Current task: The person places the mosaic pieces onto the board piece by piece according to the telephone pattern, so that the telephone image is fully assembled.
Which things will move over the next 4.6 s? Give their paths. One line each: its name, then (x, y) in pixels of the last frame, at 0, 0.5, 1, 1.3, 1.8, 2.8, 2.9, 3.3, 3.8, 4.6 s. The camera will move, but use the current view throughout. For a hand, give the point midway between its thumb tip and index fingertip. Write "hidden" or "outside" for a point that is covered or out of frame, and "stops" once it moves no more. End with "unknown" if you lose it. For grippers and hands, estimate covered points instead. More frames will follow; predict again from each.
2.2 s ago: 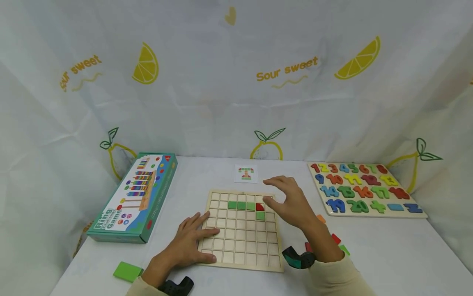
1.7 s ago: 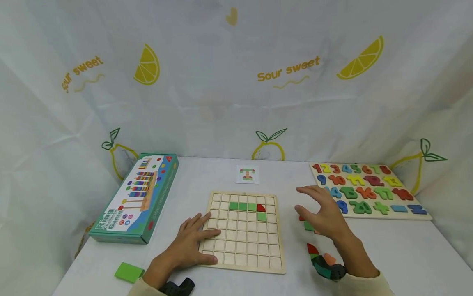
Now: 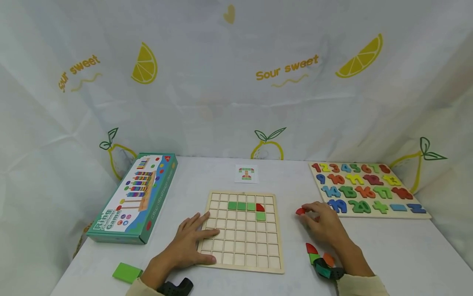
red quarter-circle tile: (300, 211) (297, 199) (269, 189) (252, 187) (231, 191) (223, 204) stops
right hand: (307, 213) (304, 200) (277, 189) (260, 187) (237, 192) (228, 204) (228, 204) (228, 202) (239, 190) (304, 199)

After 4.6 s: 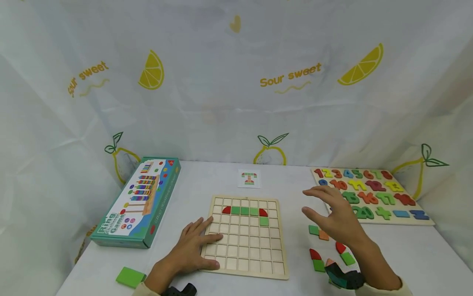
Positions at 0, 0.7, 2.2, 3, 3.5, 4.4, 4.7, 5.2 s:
green square tile: (314, 230) (314, 230) (297, 206) (241, 198) (227, 209) (225, 218) stops
right hand: (308, 203) (317, 224) (302, 208) (245, 201) (231, 210) (229, 219) (229, 218) (229, 212)

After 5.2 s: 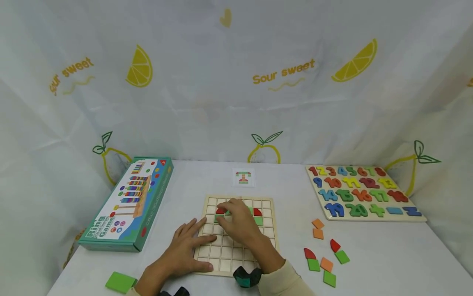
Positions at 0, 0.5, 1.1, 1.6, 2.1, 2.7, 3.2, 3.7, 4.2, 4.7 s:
orange square tile: (318, 224) (318, 224) (318, 224) (318, 224) (318, 224) (314, 219) (310, 208) (282, 204) (251, 202) (237, 211)
right hand: (223, 212) (255, 201) (313, 203) (322, 216) (322, 223) (321, 220) (316, 211) (289, 206) (257, 204) (243, 213)

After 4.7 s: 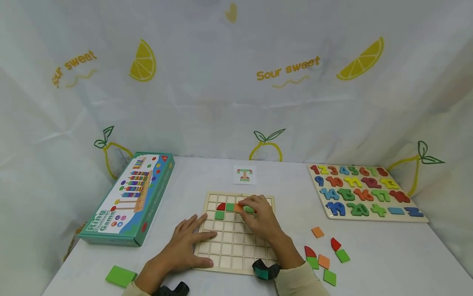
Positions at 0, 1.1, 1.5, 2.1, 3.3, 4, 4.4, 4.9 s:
orange square tile: (317, 232) (317, 232) (317, 232) (317, 232) (317, 232) (316, 229) (311, 221) (289, 212)
right hand: (244, 210) (244, 217) (251, 206) (293, 203) (320, 232) (320, 229) (317, 223) (295, 214)

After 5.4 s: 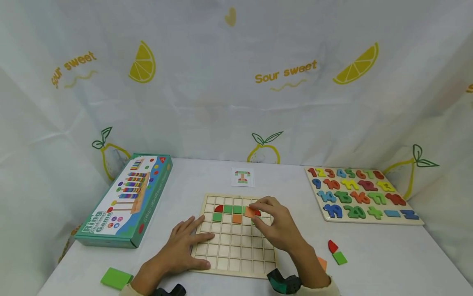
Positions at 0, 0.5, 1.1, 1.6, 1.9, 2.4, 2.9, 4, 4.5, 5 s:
orange square tile: (250, 212) (236, 225) stops
orange square tile: (322, 263) (322, 263) (322, 263) (322, 263) (322, 263) (322, 263) (322, 263) (320, 250) (310, 232) (285, 221)
right hand: (255, 215) (242, 227) (242, 229) (250, 220) (276, 220) (317, 234) (327, 253) (325, 252) (317, 234) (291, 223)

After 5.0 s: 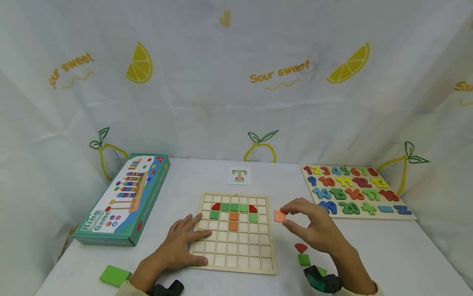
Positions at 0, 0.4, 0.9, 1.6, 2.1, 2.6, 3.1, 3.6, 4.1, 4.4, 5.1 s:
orange square tile: (279, 216) (257, 215) (239, 221) (234, 234) stops
right hand: (286, 219) (263, 216) (244, 224) (240, 236) (238, 238) (246, 227) (266, 220) (295, 225) (303, 239) (305, 248) (303, 243)

